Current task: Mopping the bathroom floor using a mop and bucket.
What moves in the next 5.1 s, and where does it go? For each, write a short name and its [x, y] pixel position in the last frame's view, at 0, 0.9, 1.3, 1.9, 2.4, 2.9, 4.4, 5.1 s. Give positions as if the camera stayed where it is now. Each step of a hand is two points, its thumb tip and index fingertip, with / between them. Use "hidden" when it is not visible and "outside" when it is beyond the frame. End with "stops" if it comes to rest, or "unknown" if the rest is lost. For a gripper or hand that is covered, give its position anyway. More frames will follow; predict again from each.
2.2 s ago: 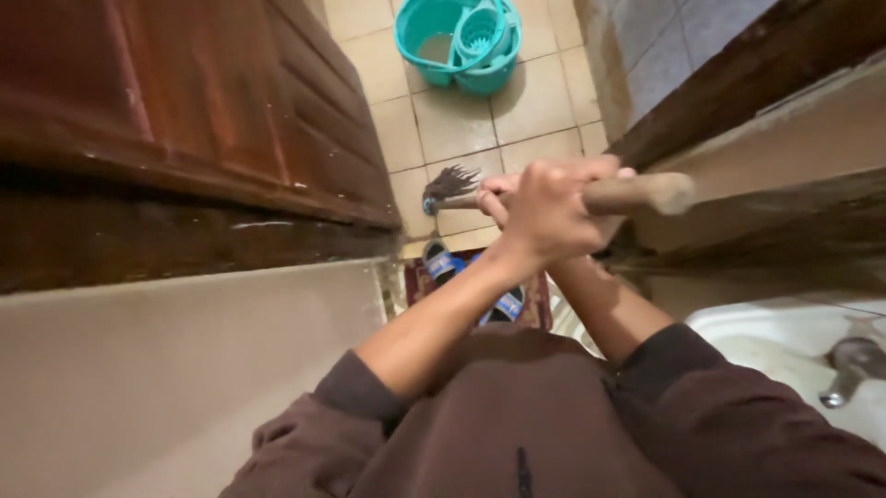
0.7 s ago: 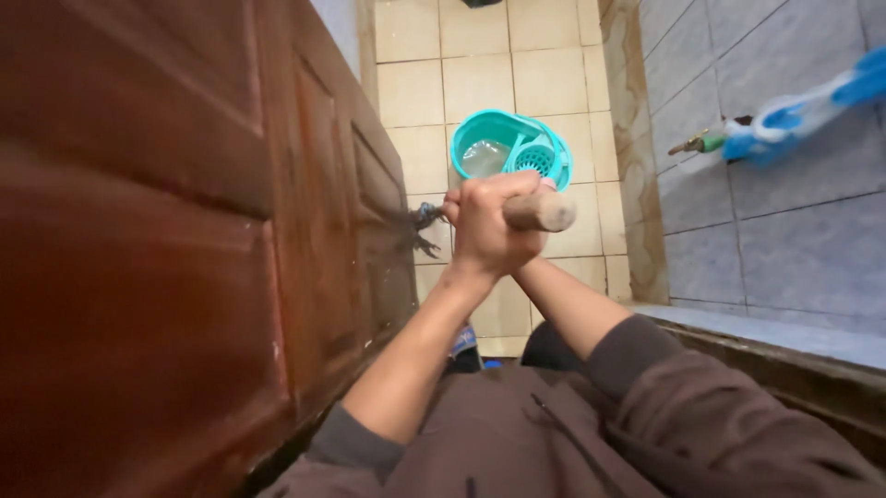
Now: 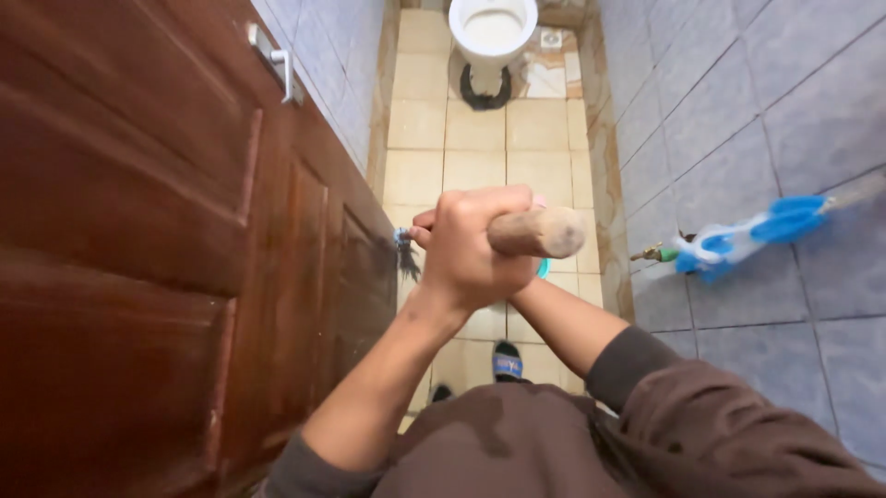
wooden-handled string mop: [512, 232] [641, 266] [578, 239] [539, 209] [580, 196] [566, 170] [516, 171] [519, 197]
left hand: [532, 231]/[520, 231] [690, 326]/[662, 316] [617, 230]/[586, 245] [574, 182]/[549, 201] [623, 182]/[600, 193] [621, 146]/[589, 176] [530, 160]/[517, 166] [530, 197]/[512, 202]
right hand: [414, 232]/[420, 229] [476, 242]/[514, 269] [491, 221]/[503, 231] [537, 200]/[522, 209] [521, 220]/[515, 210] [522, 209]/[521, 194] [464, 188]/[476, 188] [469, 222]/[475, 204]

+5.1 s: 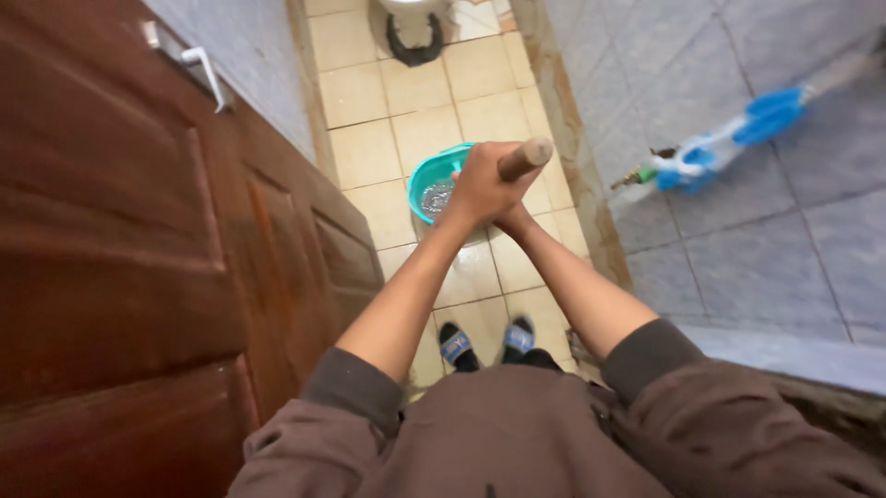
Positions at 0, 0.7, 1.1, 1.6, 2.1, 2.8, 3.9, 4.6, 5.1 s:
wooden-handled string mop: [518, 162] [653, 331] [761, 471] outside [708, 277] [611, 185] [679, 209] [647, 213] [631, 224]
left hand: [539, 162]/[520, 171] [729, 374]/[687, 379] outside outside [805, 308]/[749, 316] [678, 174]/[645, 199] [788, 254]/[741, 252] [740, 224]/[666, 238] [765, 289]/[691, 266]
right hand: [464, 198]/[466, 177] [509, 284]/[522, 295] [561, 345]/[582, 356] [624, 354]/[640, 370] [563, 218]/[585, 238] [531, 172]/[547, 162] [653, 176]/[645, 184] [627, 176]/[581, 188] [608, 196]/[594, 197]

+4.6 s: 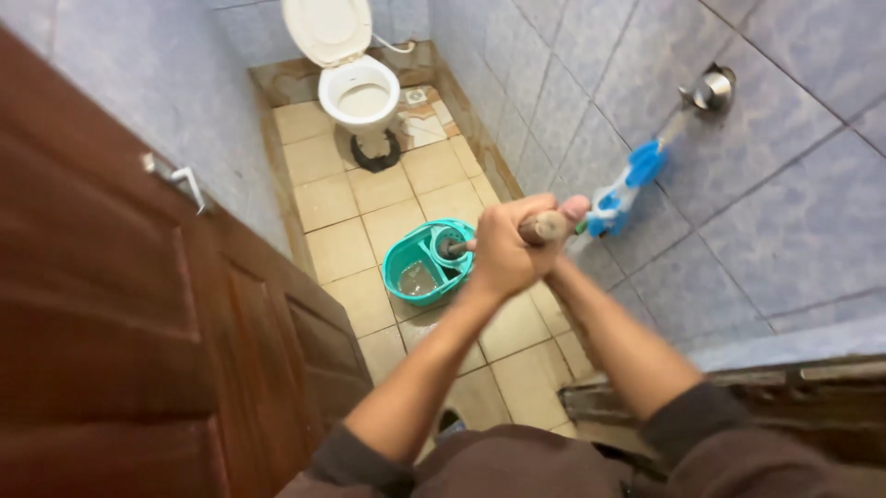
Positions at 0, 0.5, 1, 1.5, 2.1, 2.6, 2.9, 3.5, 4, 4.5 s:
wooden-handled string mop: [537, 228] [519, 235] [500, 219] [551, 189] [564, 180] [531, 198] [518, 183] [515, 228] [535, 244] [523, 243]
left hand: [579, 213]/[542, 237] [566, 234]/[539, 241] [553, 198]/[532, 233] [505, 204]/[519, 170] [542, 177]/[527, 193] [524, 197]/[514, 207] [518, 190]/[511, 198] [507, 206]/[503, 222] [521, 213]/[512, 224] [529, 233]/[519, 233]
right hand: [524, 208]/[497, 226] [514, 226]/[508, 231] [471, 232]/[475, 213] [573, 186]/[534, 193] [555, 131]/[557, 181] [518, 149]/[511, 172] [501, 180]/[537, 200] [489, 186]/[503, 227] [510, 202]/[512, 244] [480, 245]/[519, 254]

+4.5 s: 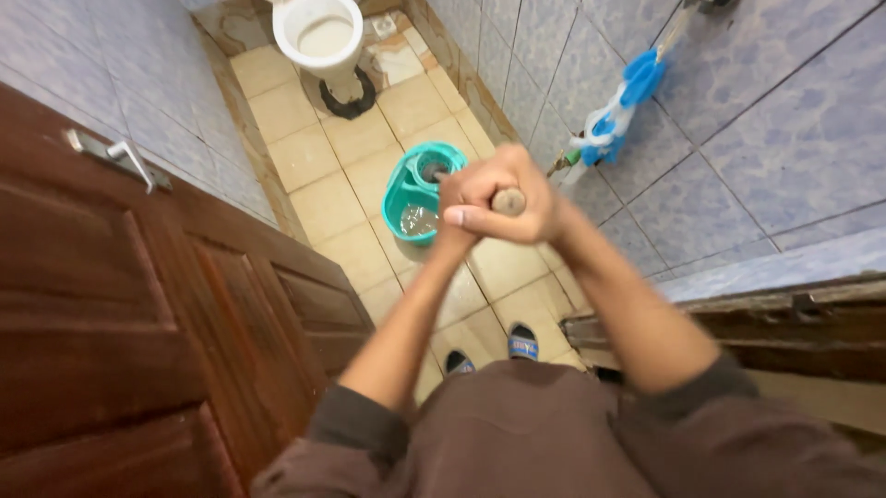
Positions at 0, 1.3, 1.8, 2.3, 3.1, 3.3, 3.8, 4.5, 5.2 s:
wooden-handled string mop: [507, 202] [535, 110] [542, 129] [560, 164] [455, 121] [448, 112] [464, 99] [509, 101] [519, 106]
left hand: [514, 187]/[503, 188] [609, 100]/[551, 133] [605, 88]/[575, 131] [617, 134]/[598, 141] [501, 69]/[497, 107] [470, 44]/[471, 92] [480, 14]/[484, 72] [594, 47]/[562, 93] [598, 74]/[541, 110]
right hand: [455, 215]/[501, 220] [530, 98]/[532, 128] [498, 127]/[475, 136] [501, 167]/[502, 165] [455, 155]/[459, 133] [438, 132]/[443, 110] [451, 110]/[439, 112] [476, 94]/[467, 109] [479, 81]/[503, 109]

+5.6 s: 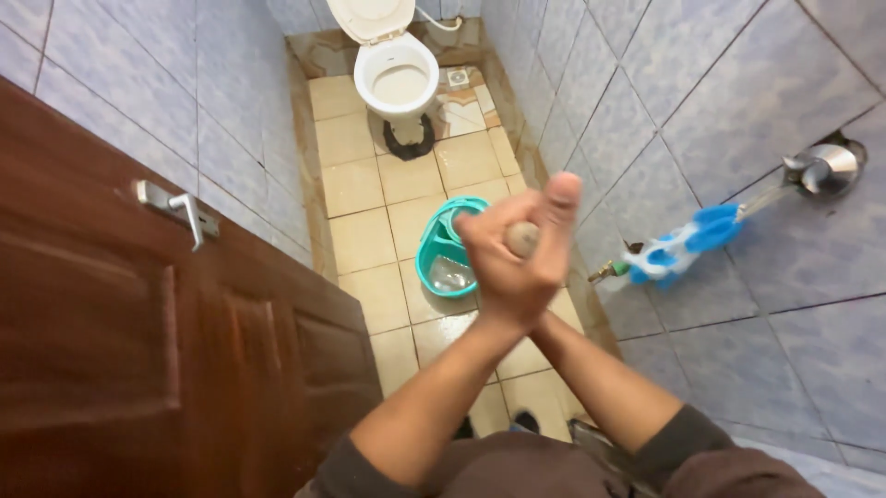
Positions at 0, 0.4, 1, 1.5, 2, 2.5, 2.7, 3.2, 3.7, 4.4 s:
wooden-handled string mop: [522, 239] [534, 216] [527, 249] [556, 252] [567, 252] [659, 352] [666, 405] [518, 353] [438, 196] [356, 127]
left hand: [562, 179]/[544, 241] [563, 225]/[540, 233] [570, 287]/[509, 271] [594, 212]/[556, 259] [627, 275]/[563, 289] [798, 442]/[690, 442] outside [559, 346]/[540, 355] [434, 202]/[430, 188] [351, 112]/[333, 116]
right hand: [501, 211]/[480, 218] [522, 188]/[507, 200] [500, 201]/[501, 220] [523, 233]/[502, 221] [524, 237]/[509, 233] [512, 310]/[516, 301] [500, 339]/[508, 333] [397, 295]/[445, 306] [339, 195]/[377, 203] [288, 148]/[324, 163]

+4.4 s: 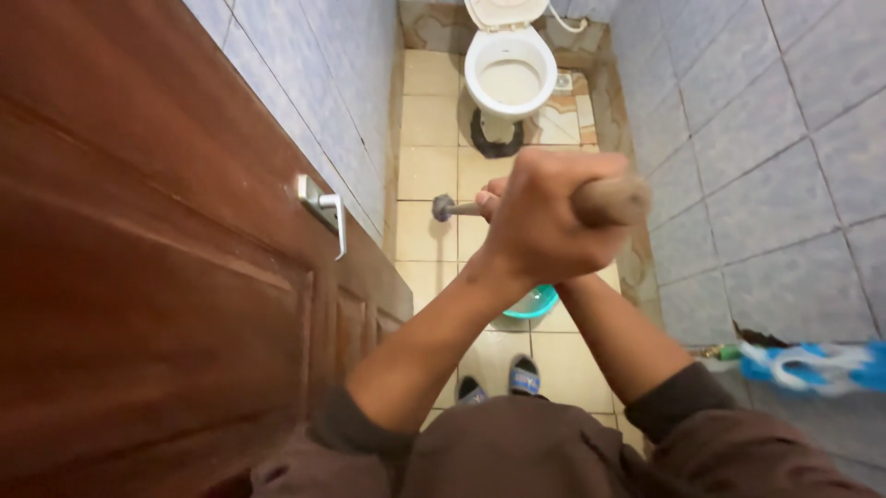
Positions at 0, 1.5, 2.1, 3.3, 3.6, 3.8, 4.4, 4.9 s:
wooden-handled string mop: [595, 202] outside outside outside outside outside outside outside
left hand: [632, 205]/[607, 204] outside outside outside outside outside outside outside
right hand: [478, 186]/[514, 212] [560, 25]/[558, 29] outside outside outside outside outside outside

